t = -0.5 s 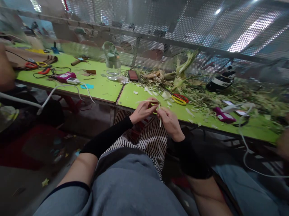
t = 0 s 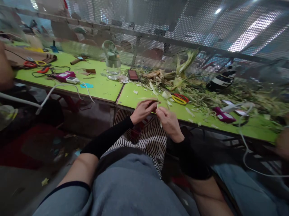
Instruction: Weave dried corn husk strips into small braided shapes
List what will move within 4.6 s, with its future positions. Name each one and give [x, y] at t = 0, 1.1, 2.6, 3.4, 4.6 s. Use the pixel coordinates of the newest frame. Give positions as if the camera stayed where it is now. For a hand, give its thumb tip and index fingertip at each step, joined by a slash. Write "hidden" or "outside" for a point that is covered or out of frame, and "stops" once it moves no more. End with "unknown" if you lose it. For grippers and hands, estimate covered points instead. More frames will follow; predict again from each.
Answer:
pale corn husk strip braid: [158, 104] [157, 94] [152, 92] [158, 96] [155, 93]
left hand: [158, 103]/[159, 105] [155, 97]/[157, 96] [151, 91]/[155, 91] [151, 82]/[157, 94] [154, 93]/[151, 95]
right hand: [156, 109]/[161, 117] [156, 94]/[158, 98] [150, 91]/[153, 95] [161, 89]/[161, 96] [155, 90]/[157, 94]

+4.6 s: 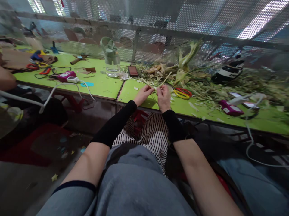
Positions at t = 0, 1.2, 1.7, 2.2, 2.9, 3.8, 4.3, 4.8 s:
left hand: [155, 88]/[152, 91] [157, 93]/[156, 93] [154, 90]/[155, 89] [153, 89]/[152, 90] [154, 92]/[153, 95] [157, 92]/[157, 93] [158, 94]/[157, 97] [152, 86]/[152, 84]
right hand: [156, 85]/[158, 89] [157, 85]/[160, 88] [160, 84]/[158, 90] [152, 90]/[153, 91] [155, 88]/[157, 89] [156, 87]/[158, 90] [157, 86]/[159, 91] [154, 89]/[156, 92]

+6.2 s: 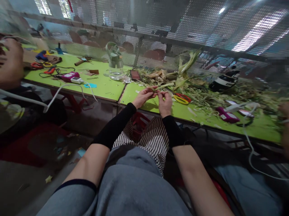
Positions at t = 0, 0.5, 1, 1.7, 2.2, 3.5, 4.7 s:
left hand: [154, 93]/[157, 88] [153, 90]/[151, 89] [155, 96]/[155, 93] [155, 95]/[154, 93] [153, 94]/[152, 92] [156, 94]/[155, 95] [157, 96]/[156, 98]
right hand: [158, 92]/[158, 94] [145, 100]/[145, 99] [158, 92]/[158, 94] [159, 91]/[159, 95] [153, 95]/[154, 95] [156, 93]/[155, 94] [158, 93]/[155, 94]

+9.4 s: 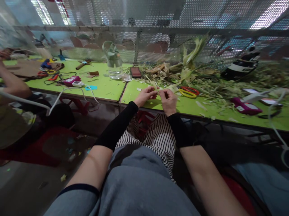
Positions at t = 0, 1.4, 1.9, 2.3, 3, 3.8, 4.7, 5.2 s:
left hand: [158, 92]/[158, 90] [161, 96]/[158, 98] [160, 96]/[158, 98] [160, 96]/[159, 97] [158, 94]/[157, 95] [155, 96]/[159, 92] [154, 92]/[155, 88] [156, 94]/[157, 90]

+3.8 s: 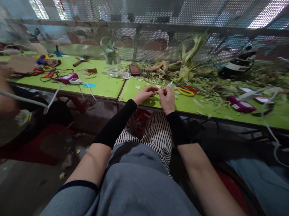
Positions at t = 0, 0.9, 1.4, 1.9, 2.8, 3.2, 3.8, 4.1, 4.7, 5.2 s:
pale corn husk strip braid: [159, 89] [157, 89] [159, 89] [161, 91] [165, 93] [162, 90] [159, 90] [158, 90] [155, 90] [155, 91]
left hand: [154, 94]/[158, 90] [153, 90]/[154, 86] [155, 91]/[155, 87] [156, 95]/[157, 93] [151, 97]/[155, 94] [161, 92]/[157, 95] [155, 92]/[156, 92] [154, 94]/[154, 91] [154, 93]/[155, 93] [154, 96]/[155, 94]
right hand: [158, 88]/[161, 93] [162, 85]/[161, 90] [162, 85]/[159, 91] [162, 86]/[159, 92] [165, 85]/[164, 90] [168, 85]/[160, 89] [159, 89]/[160, 87] [159, 90]/[161, 87] [159, 87]/[156, 90] [156, 86]/[156, 89]

